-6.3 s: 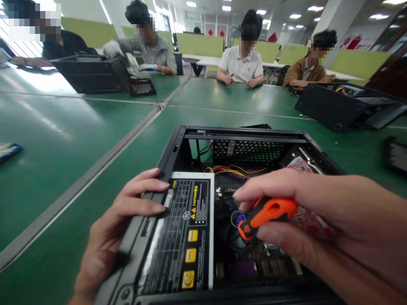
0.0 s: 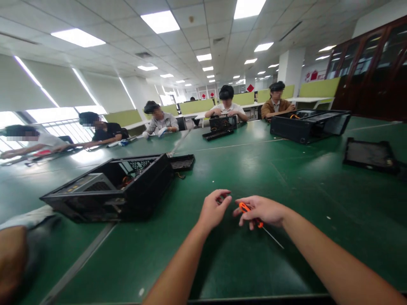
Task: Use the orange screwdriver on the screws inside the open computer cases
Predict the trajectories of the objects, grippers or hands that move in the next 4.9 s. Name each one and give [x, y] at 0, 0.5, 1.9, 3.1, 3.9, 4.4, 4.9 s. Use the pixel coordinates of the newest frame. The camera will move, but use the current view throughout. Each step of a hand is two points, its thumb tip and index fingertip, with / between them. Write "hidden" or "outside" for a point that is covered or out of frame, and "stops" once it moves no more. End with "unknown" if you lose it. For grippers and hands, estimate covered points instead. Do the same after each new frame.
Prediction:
orange and black screwdriver: [254, 218] [252, 214] [255, 208] [248, 213] [248, 214] [247, 214] [243, 210]
left hand: [230, 199]/[231, 195] [243, 220]/[241, 200] [229, 214]/[237, 216] [231, 218]/[240, 224] [231, 219]/[241, 222] [248, 228]/[248, 229] [236, 211]/[235, 212]
right hand: [241, 221]/[232, 207] [240, 202]/[238, 212] [247, 191]/[250, 209] [244, 197]/[241, 205] [245, 198]/[241, 203] [243, 204]/[244, 202] [247, 211]/[247, 209]

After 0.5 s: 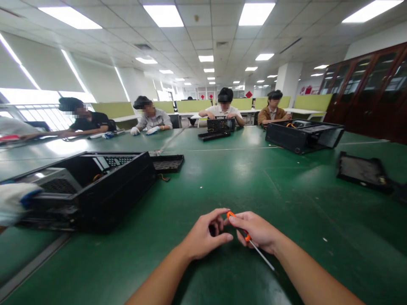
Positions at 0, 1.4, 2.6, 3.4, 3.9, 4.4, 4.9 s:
orange and black screwdriver: [242, 232] [246, 225] [238, 231] [237, 232] [237, 232] [231, 226] [232, 224]
left hand: [232, 239]/[231, 213] [215, 230]/[225, 234] [217, 235]/[227, 243] [217, 236]/[228, 241] [237, 250]/[236, 251] [223, 226]/[223, 227] [222, 229]/[222, 228]
right hand: [229, 217]/[226, 227] [238, 204]/[241, 225] [235, 211]/[230, 219] [235, 213]/[230, 218] [233, 221]/[234, 217] [237, 227]/[236, 225] [237, 227]/[229, 217]

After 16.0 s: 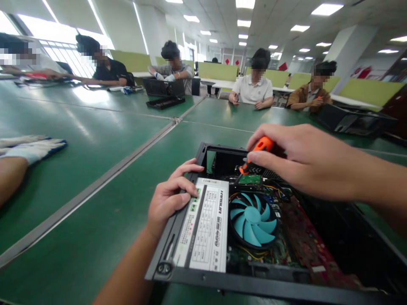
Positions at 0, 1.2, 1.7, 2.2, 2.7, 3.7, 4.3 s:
orange and black screwdriver: [253, 158] [299, 128] outside [290, 241] [175, 194] [306, 231] [297, 235]
black computer case with turquoise fan: [264, 225] [264, 225] [292, 246] [225, 242] [60, 174] hidden hidden
left hand: [191, 197]/[195, 199] [190, 194]/[193, 196] [275, 223]/[264, 220] [208, 209]/[205, 211] [168, 161]/[150, 174] [273, 230]/[274, 218] [270, 228]/[264, 235]
right hand: [253, 157]/[255, 157] [312, 127]/[299, 108] outside/[368, 223] [273, 251]/[273, 195] [160, 161]/[163, 161] [299, 220]/[288, 215] [289, 222]/[278, 224]

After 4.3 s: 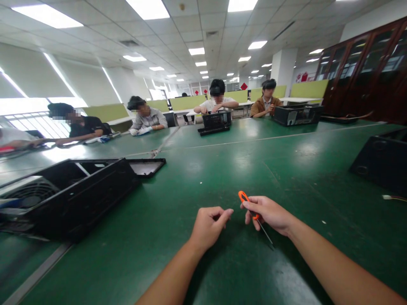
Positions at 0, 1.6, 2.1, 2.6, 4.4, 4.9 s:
orange and black screwdriver: [252, 211] hidden outside hidden [347, 188] [346, 185]
black computer case with orange cables: [383, 164] [346, 189] [313, 198] [266, 218] [260, 219] [254, 220]
CPU cooler with small black fan: hidden [323, 152] [323, 152] [323, 152] [229, 200] [237, 208]
left hand: [232, 213]/[231, 221] [309, 156]/[296, 160] [255, 186]/[250, 183] [195, 165]/[199, 181] [223, 210]/[234, 191] [232, 223]/[239, 199]

